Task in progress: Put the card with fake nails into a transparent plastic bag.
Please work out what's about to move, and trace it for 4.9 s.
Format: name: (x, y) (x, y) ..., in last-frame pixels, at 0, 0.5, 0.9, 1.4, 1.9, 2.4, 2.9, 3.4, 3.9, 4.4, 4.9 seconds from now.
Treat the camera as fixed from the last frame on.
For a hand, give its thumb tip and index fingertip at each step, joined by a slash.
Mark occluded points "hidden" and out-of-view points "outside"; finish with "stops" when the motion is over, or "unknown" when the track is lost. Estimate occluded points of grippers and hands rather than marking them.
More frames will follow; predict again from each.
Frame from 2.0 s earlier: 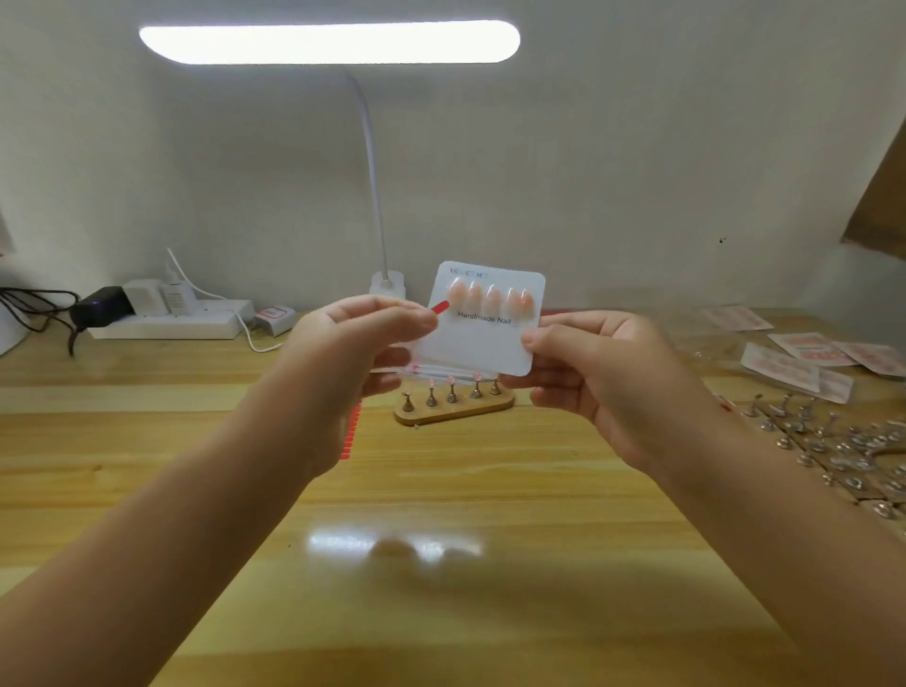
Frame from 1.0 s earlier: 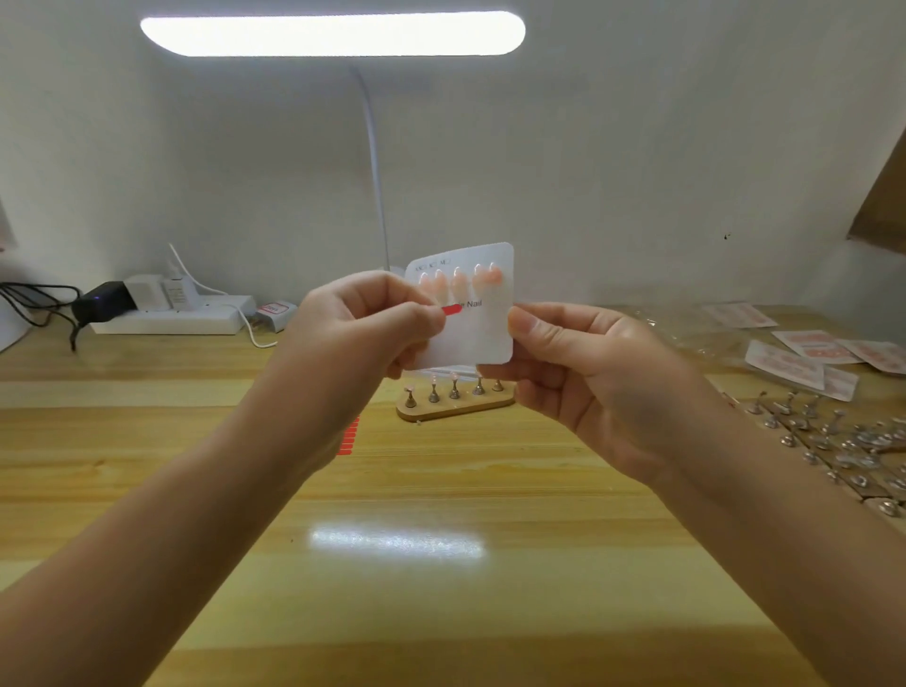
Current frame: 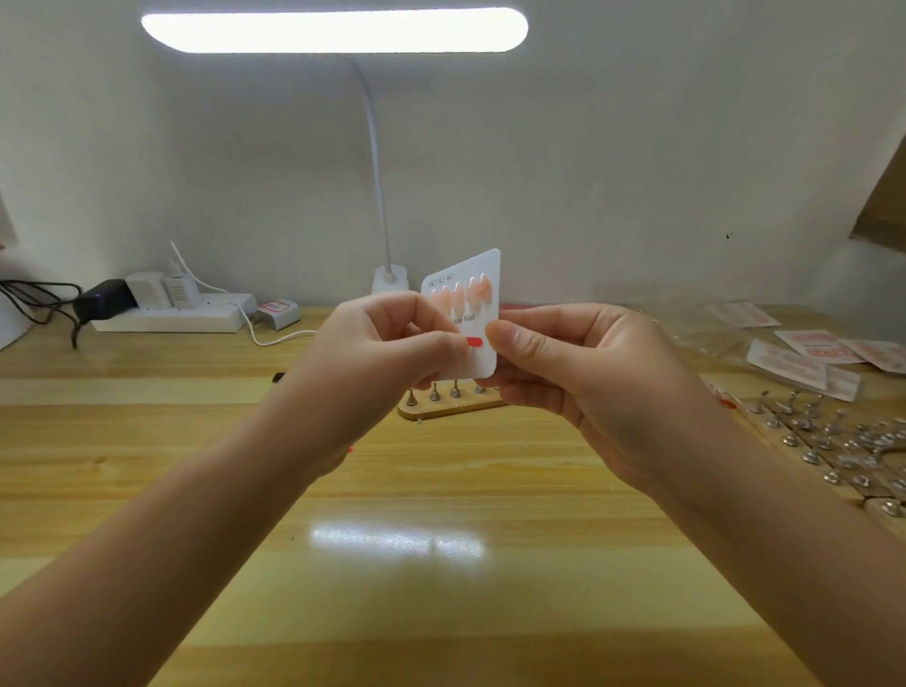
white card with pink fake nails: (463, 314) (463, 314) (468, 306) (484, 290) (480, 288) (502, 263) (487, 289) (480, 292) (483, 298) (487, 299) (476, 289)
red adhesive tape strip: (467, 341) (474, 342) (474, 336) (482, 319) (477, 313) (496, 298) (483, 322) (477, 323) (481, 324) (477, 325) (463, 312)
left hand: (468, 349)/(467, 356) (479, 341)/(479, 349) (465, 331)/(453, 318) (444, 311)/(440, 317) (442, 314)/(403, 278) (453, 298)/(394, 296) (438, 323)/(379, 317) (437, 327)/(378, 310) (437, 328)/(444, 335) (418, 310)/(436, 325) (413, 294)/(410, 288)
right hand: (498, 333)/(476, 327) (493, 343)/(496, 325) (499, 335)/(506, 316) (513, 319)/(527, 301) (518, 318)/(526, 298) (533, 296)/(544, 283) (521, 319)/(532, 303) (516, 325)/(517, 302) (528, 330)/(525, 313) (520, 329)/(522, 309) (522, 329)/(496, 304)

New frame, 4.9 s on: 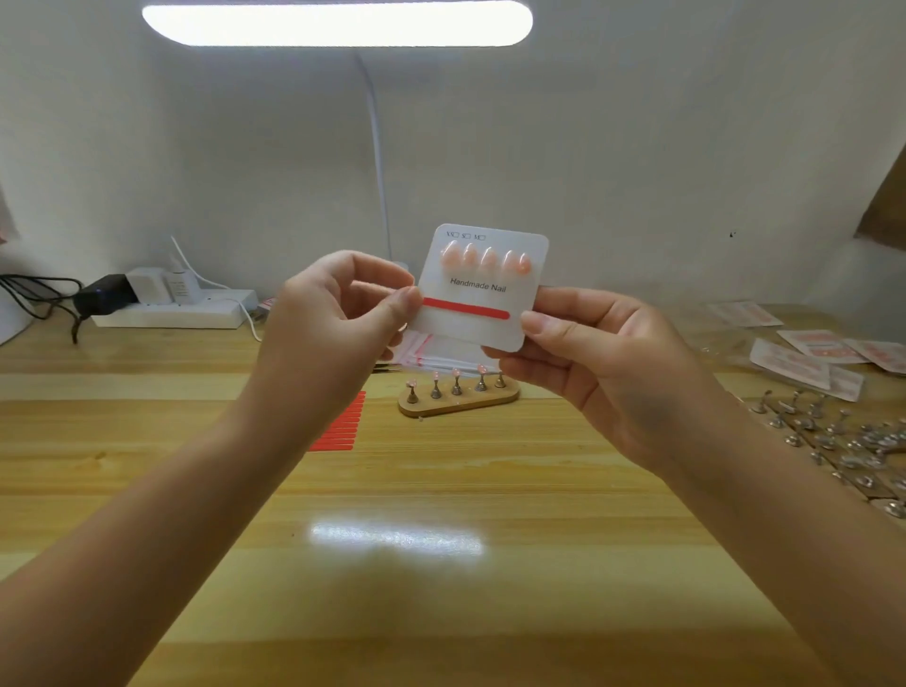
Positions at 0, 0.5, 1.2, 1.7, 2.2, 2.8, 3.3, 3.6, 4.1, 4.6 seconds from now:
white card with pink fake nails: (478, 286) (485, 286) (487, 306) (472, 333) (476, 381) (478, 370) (479, 370) (478, 372) (479, 364) (472, 368)
red adhesive tape strip: (466, 309) (472, 310) (476, 333) (473, 357) (469, 398) (469, 388) (472, 390) (472, 394) (468, 383) (464, 387)
left hand: (415, 291)/(413, 285) (428, 301)/(425, 294) (431, 325)/(445, 303) (442, 354)/(447, 348) (434, 388)/(453, 375) (430, 376)/(421, 359) (436, 388)/(442, 372) (433, 390)/(439, 384) (440, 388)/(441, 360) (427, 377)/(429, 368)
right hand: (525, 326)/(499, 302) (526, 327)/(506, 297) (515, 336)/(515, 312) (508, 361)/(498, 338) (504, 404)/(495, 384) (503, 400)/(502, 382) (507, 400)/(508, 382) (504, 403)/(503, 389) (500, 399)/(495, 384) (494, 403)/(493, 389)

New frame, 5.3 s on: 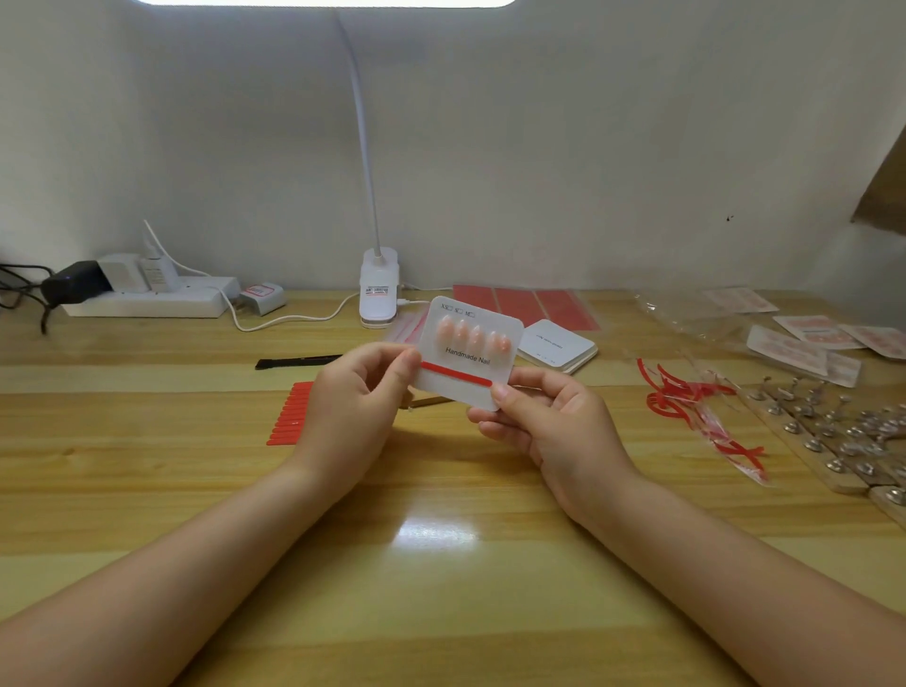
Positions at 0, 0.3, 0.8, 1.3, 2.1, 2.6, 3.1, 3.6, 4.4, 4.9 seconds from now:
white card with pink fake nails: (466, 354) (468, 353) (462, 356) (458, 361) (441, 364) (442, 371) (445, 372) (437, 384) (444, 375) (443, 375)
red adhesive tape strip: (456, 374) (460, 376) (456, 381) (448, 383) (450, 392) (452, 398) hidden hidden hidden hidden
left hand: (415, 352)/(425, 351) (429, 358)/(440, 366) (450, 377)/(443, 376) (411, 364)/(433, 369) (461, 398)/(453, 406) (444, 389)/(434, 396) (459, 403)/(456, 400) (456, 399)/(444, 403) (462, 404)/(461, 399) (460, 399)/(462, 396)
right hand: (490, 388)/(493, 375) (493, 384)/(496, 369) (489, 388)/(493, 373) (483, 395)/(487, 380) (467, 407)/(458, 386) (470, 410)/(459, 393) (468, 409)/(458, 392) (464, 413)/(458, 396) (480, 403)/(469, 390) (479, 402)/(467, 392)

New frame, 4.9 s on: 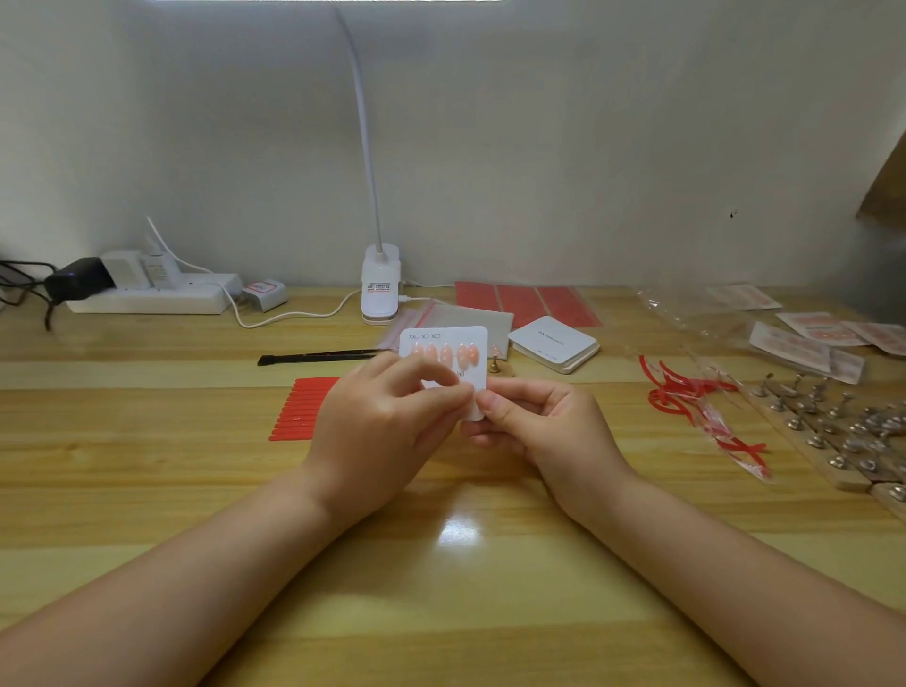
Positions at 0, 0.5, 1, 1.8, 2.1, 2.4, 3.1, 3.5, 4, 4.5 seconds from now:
white card with pink fake nails: (444, 371) (442, 371) (452, 316) (415, 335) (401, 340) (394, 346) (415, 360) (410, 358) (403, 366) (397, 362)
red adhesive tape strip: hidden hidden (407, 326) (362, 356) (388, 377) (391, 391) (419, 410) (415, 424) (620, 343) (668, 371)
left hand: (462, 395)/(463, 391) (448, 381)/(439, 388) (382, 290)/(381, 302) (364, 330)/(363, 329) (394, 354)/(397, 368) (396, 361)/(399, 372) (417, 385)/(422, 381) (412, 383)/(416, 383) (372, 397)/(386, 386) (371, 389)/(365, 387)
right hand: (480, 398)/(469, 388) (478, 398)/(473, 385) (494, 348)/(491, 339) (450, 358)/(453, 344) (437, 361)/(440, 351) (400, 393)/(411, 371) (419, 393)/(424, 397) (408, 400)/(417, 413) (624, 349)/(626, 360) (699, 367)/(675, 379)

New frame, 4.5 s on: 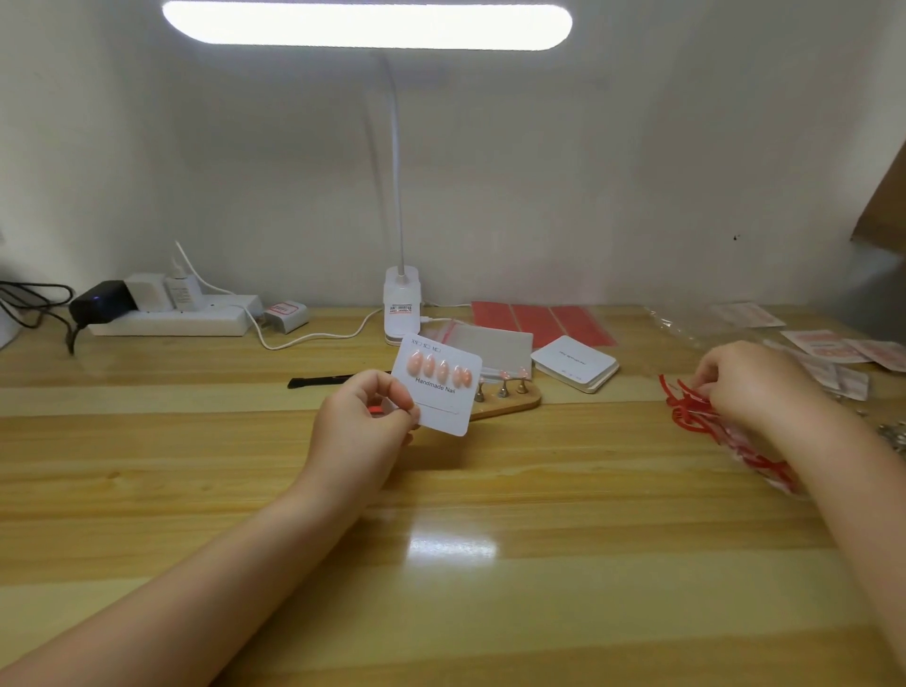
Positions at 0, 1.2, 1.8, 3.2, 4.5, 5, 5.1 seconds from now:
white card with pink fake nails: (435, 385) (490, 437) (482, 468) (496, 470) stops
single pink fake nail: (522, 373) (522, 373) (522, 373) (533, 383) (468, 417) stops
left hand: (410, 411)/(408, 411) (429, 402)/(404, 386) (424, 426)/(446, 408) (436, 423)/(437, 415) (472, 425)/(465, 410) (461, 414)/(458, 412) (453, 405)/(456, 416)
right hand: (718, 386)/(696, 398) (511, 443)/(527, 460) (511, 460)/(556, 478) (529, 389)/(530, 389) (479, 427)/(471, 418) stops

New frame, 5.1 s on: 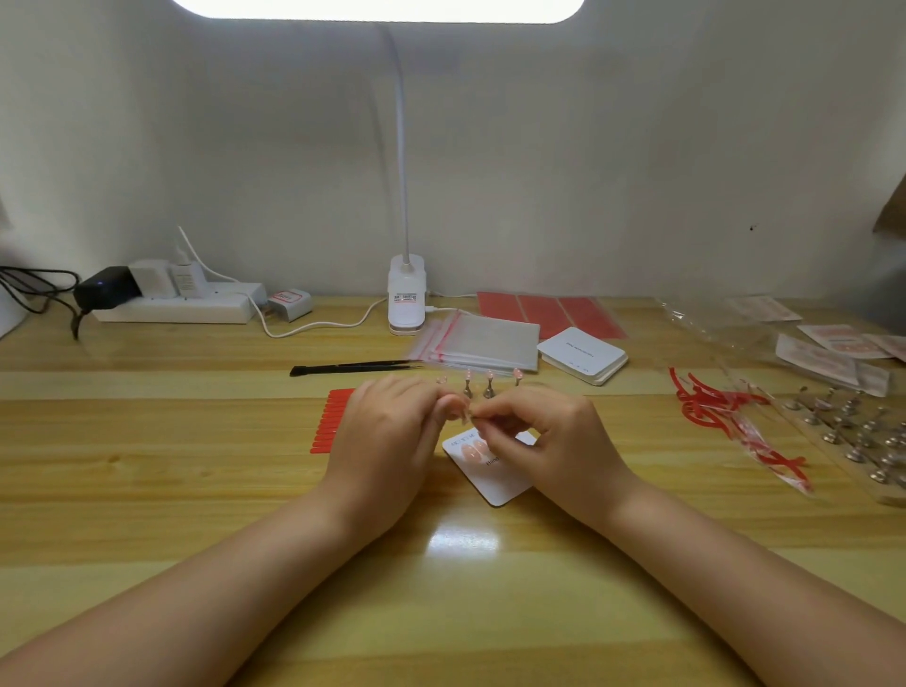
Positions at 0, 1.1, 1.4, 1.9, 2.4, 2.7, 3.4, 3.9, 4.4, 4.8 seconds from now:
white card with pink fake nails: (497, 463) (497, 463) (497, 463) (497, 463) (502, 456) (497, 448) (487, 398) (525, 304) (516, 313) (513, 313)
single pink fake nail: (466, 405) (445, 387) (467, 402) (464, 396) (455, 416) (448, 392) (441, 356) (432, 303) (460, 321) (474, 334)
left hand: (455, 394)/(459, 405) (440, 387)/(451, 391) (460, 401)/(463, 401) (474, 403)/(464, 385) (462, 412)/(454, 398) (450, 394)/(451, 387) (436, 364)/(440, 351) (441, 311)/(429, 275) (462, 329)/(454, 292) (475, 345)/(471, 305)
right hand: (484, 419)/(471, 411) (544, 388)/(553, 393) (482, 432)/(457, 428) (500, 427)/(535, 425) (481, 495)/(540, 454) (475, 491)/(531, 452) (494, 403)/(501, 384) (535, 316)/(528, 297) (526, 314)/(515, 308) (520, 316)/(516, 299)

